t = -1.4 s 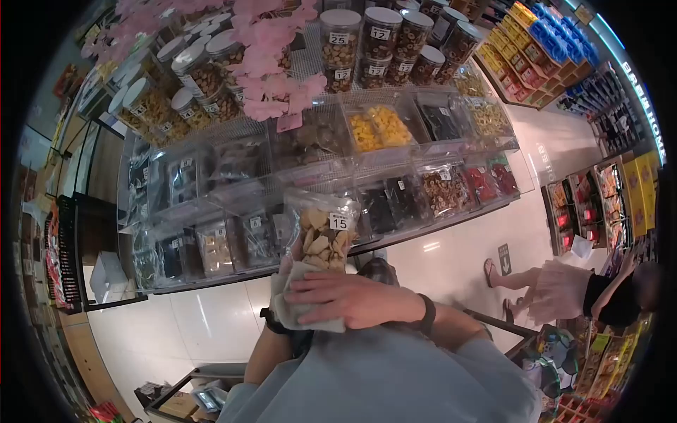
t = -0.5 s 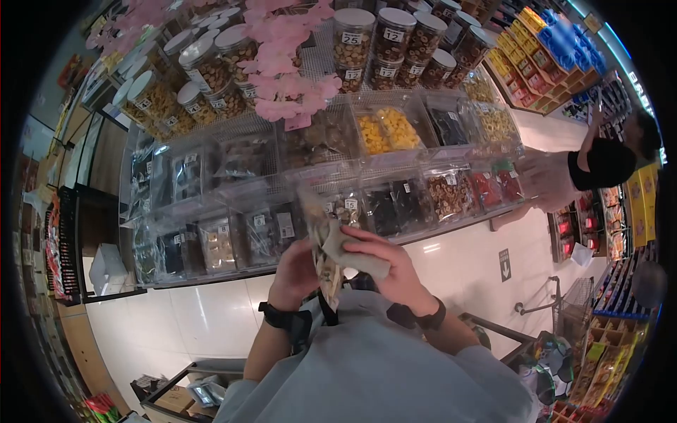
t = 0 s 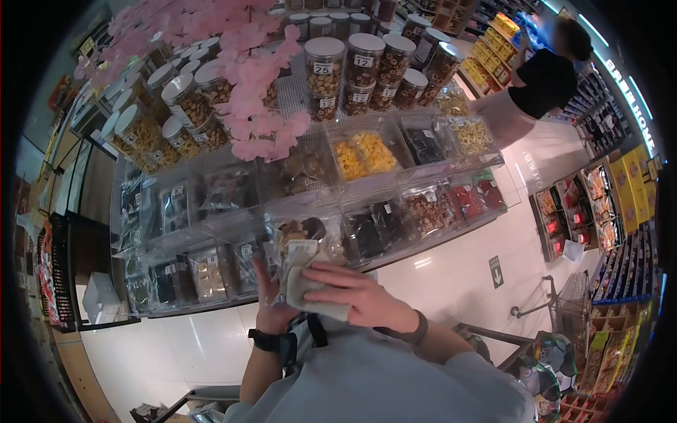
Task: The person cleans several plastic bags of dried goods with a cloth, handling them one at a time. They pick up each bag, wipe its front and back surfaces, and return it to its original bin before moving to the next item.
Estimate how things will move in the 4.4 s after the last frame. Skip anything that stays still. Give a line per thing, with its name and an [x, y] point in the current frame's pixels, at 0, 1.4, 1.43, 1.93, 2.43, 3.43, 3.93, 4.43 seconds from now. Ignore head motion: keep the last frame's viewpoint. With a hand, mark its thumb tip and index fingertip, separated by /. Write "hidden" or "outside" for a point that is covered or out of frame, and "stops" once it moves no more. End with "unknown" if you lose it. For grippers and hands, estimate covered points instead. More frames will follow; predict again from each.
pale grey-green cloth: [312, 283] [300, 257] [296, 274] [289, 320] [307, 262] [288, 328] [333, 268] [327, 272]
bag of beige dried mushroom slices: [297, 257] [305, 269] [305, 269] [307, 263] [296, 278] [309, 265] [312, 277] [305, 273]
left hand: [276, 257]/[306, 247] [277, 276]/[297, 256] [277, 276]/[297, 257] [289, 282]/[295, 258] [277, 293]/[295, 262] [271, 274]/[301, 255] [305, 301]/[298, 266] [289, 275]/[293, 257]
right hand: [334, 307]/[311, 296] [317, 290]/[294, 276] [316, 299]/[292, 288] [317, 322]/[287, 321] [326, 293]/[298, 285] [322, 326]/[284, 327] [344, 282]/[325, 261] [338, 284]/[322, 269]

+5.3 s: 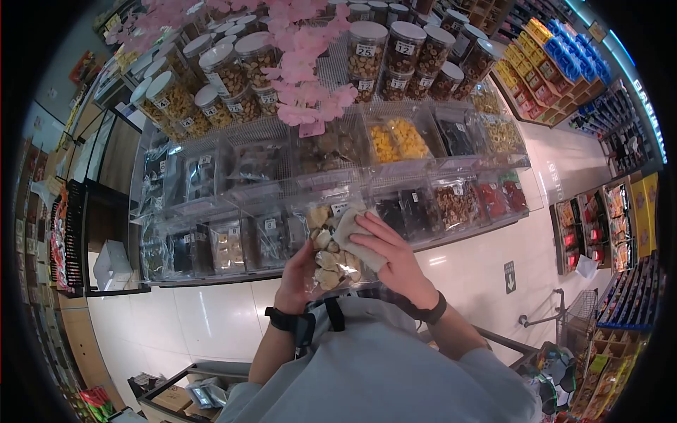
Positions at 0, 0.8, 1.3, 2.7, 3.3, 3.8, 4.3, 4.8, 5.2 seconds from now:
pale grey-green cloth: [358, 237] [380, 226] [392, 216] [275, 237] [272, 243] [277, 246] [284, 244] [290, 259] [294, 216]
bag of beige dried mushroom slices: [332, 247] [345, 226] [348, 221] [333, 226] stops
bag of dark brown dried goods: [272, 240] [272, 240] [272, 240] [272, 240] [276, 238] [279, 238] [280, 236] [264, 251] [239, 252]
left hand: [308, 238]/[334, 232] [337, 233]/[345, 224] [346, 236]/[331, 227] [247, 224]/[265, 230] [259, 229]/[273, 234] [263, 229]/[274, 234] [263, 229]/[274, 235] [229, 240]/[246, 239] [204, 234]/[242, 228]
right hand: [378, 258]/[351, 244] [383, 226]/[376, 215] [395, 217]/[387, 207] [275, 242]/[278, 241] [273, 250]/[274, 242] [279, 249]/[283, 245] [285, 241]/[284, 239] [293, 256]/[283, 250] [284, 240]/[279, 220]

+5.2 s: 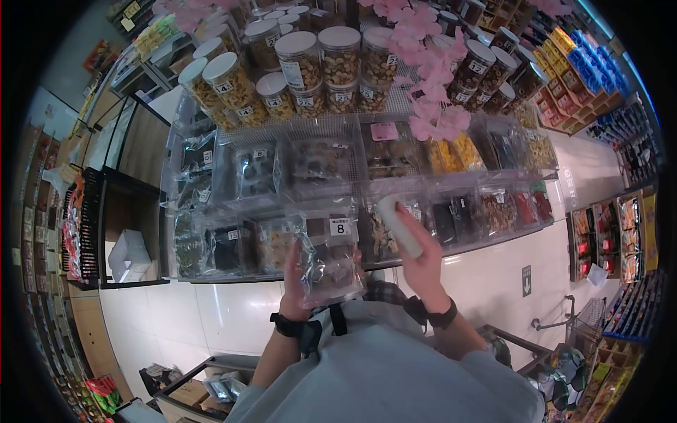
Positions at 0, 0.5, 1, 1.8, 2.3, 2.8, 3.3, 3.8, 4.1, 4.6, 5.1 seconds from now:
pale grey-green cloth: [399, 224] [320, 276] [321, 310] [328, 318] [355, 289] [349, 247] [326, 295] [343, 270] [371, 244] [342, 298] [354, 253]
bag of dark brown dried goods: [329, 257] [332, 257] [333, 260] [331, 265] [324, 264] [345, 273] [332, 264] [337, 269] [335, 257] [319, 256] [327, 263]
left hand: [296, 239]/[340, 233] [298, 247]/[333, 241] [295, 253]/[336, 245] [294, 257]/[335, 252] [292, 253]/[335, 246] [326, 276]/[346, 257] [305, 257]/[335, 254] [316, 256]/[343, 249] [323, 261]/[334, 250] [274, 251]/[320, 239] [289, 255]/[334, 247]
right hand: [387, 247]/[383, 227] [353, 295]/[323, 281] [352, 315]/[321, 312] [365, 317]/[323, 315] [381, 299]/[348, 294] [372, 271]/[341, 255] [352, 305]/[327, 303] [364, 284]/[342, 268] [377, 258]/[364, 239] [361, 304]/[339, 307] [373, 282]/[347, 274]

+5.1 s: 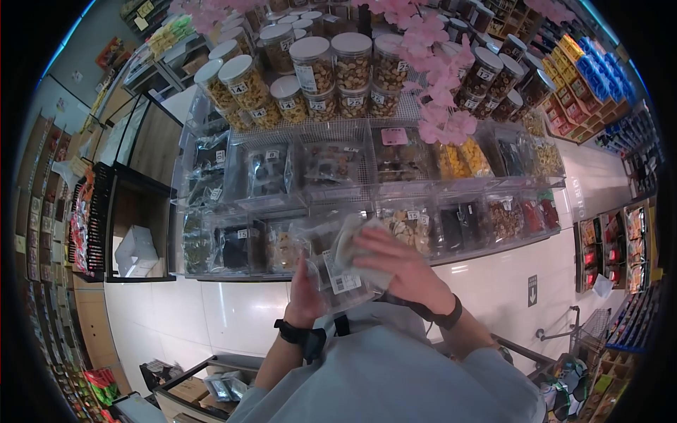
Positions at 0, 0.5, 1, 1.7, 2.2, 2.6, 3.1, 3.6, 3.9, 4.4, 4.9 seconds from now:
pale grey-green cloth: [362, 252] [369, 242] [343, 242] [335, 305] [342, 272] [353, 272] [365, 263] [354, 267] [360, 247] [353, 263] [279, 254]
bag of dark brown dried goods: [334, 262] [344, 267] [347, 266] [308, 254] [321, 260] [334, 257] [323, 247] [339, 245] [344, 238] stops
left hand: [298, 252]/[342, 247] [302, 254]/[345, 249] [309, 255]/[344, 250] [278, 249]/[311, 237] [290, 253]/[327, 246] [321, 258]/[328, 246] [313, 257]/[302, 236] [317, 257]/[314, 240] [333, 253]/[327, 234] [304, 262]/[305, 250] [271, 253]/[266, 244]
right hand: [379, 281]/[354, 272] [380, 275]/[359, 263] [364, 271]/[343, 257] [360, 318]/[340, 321] [353, 294]/[331, 284] [360, 277]/[347, 262] [378, 253]/[361, 246] [363, 260]/[357, 259] [369, 243]/[365, 243] [361, 258]/[355, 254] [279, 252]/[276, 247]

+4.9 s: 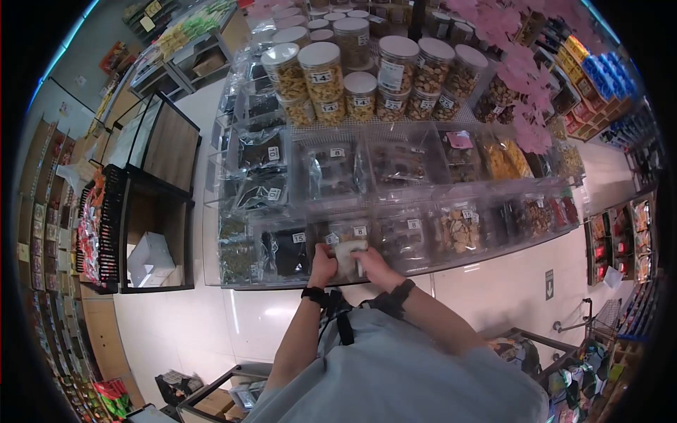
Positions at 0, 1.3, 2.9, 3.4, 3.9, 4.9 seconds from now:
pale grey-green cloth: [350, 257] [335, 301] [335, 313] [361, 264] [362, 261] [385, 270]
bag of pale yellow dried pieces: [345, 246] [340, 264] [342, 266] [351, 282] [350, 272] [339, 257]
left hand: [335, 257]/[328, 247] [298, 260]/[343, 256] [307, 264]/[343, 259] [330, 272]/[356, 272] [329, 275]/[349, 257] [336, 274]/[332, 249]
right hand: [352, 255]/[346, 250] [360, 317]/[333, 298] [354, 331]/[331, 315] [386, 288]/[357, 270] [377, 294]/[351, 274] [386, 277]/[379, 257]

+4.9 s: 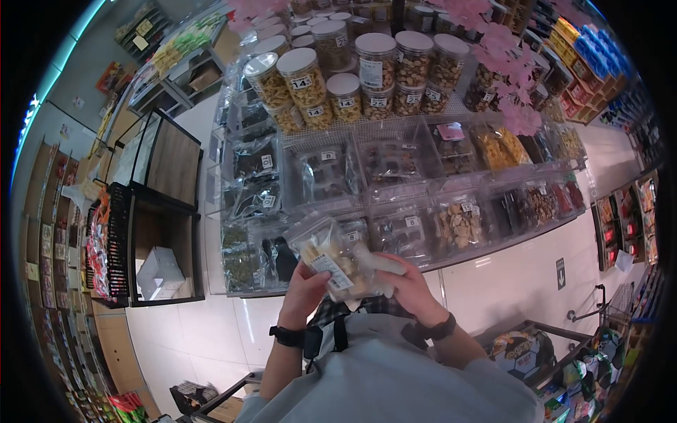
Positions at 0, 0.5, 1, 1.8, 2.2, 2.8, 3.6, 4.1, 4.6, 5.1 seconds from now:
pale grey-green cloth: [377, 270] [379, 278] [339, 311] [338, 290] [336, 286] [362, 262] [365, 269] [381, 258] [379, 244] [301, 275]
bag of pale yellow dried pieces: [332, 259] [339, 268] [335, 270] [340, 269] [343, 280] [347, 285] [345, 276] [350, 267] [346, 249] [346, 249]
left hand: [328, 276]/[324, 252] [312, 268]/[334, 254] [295, 266]/[327, 253] [304, 269]/[338, 261] [312, 275]/[343, 267] [312, 275]/[345, 272] [332, 277]/[327, 250] [338, 275]/[324, 255] [326, 257]/[314, 244] [276, 270]/[265, 260]
right hand: [378, 277]/[370, 256] [390, 294]/[375, 270] [366, 331]/[338, 322] [374, 311]/[336, 300] [370, 300]/[331, 291] [382, 281]/[351, 270] [368, 272]/[359, 255] [382, 256]/[375, 247] [379, 252]/[379, 235] [305, 266]/[301, 263]

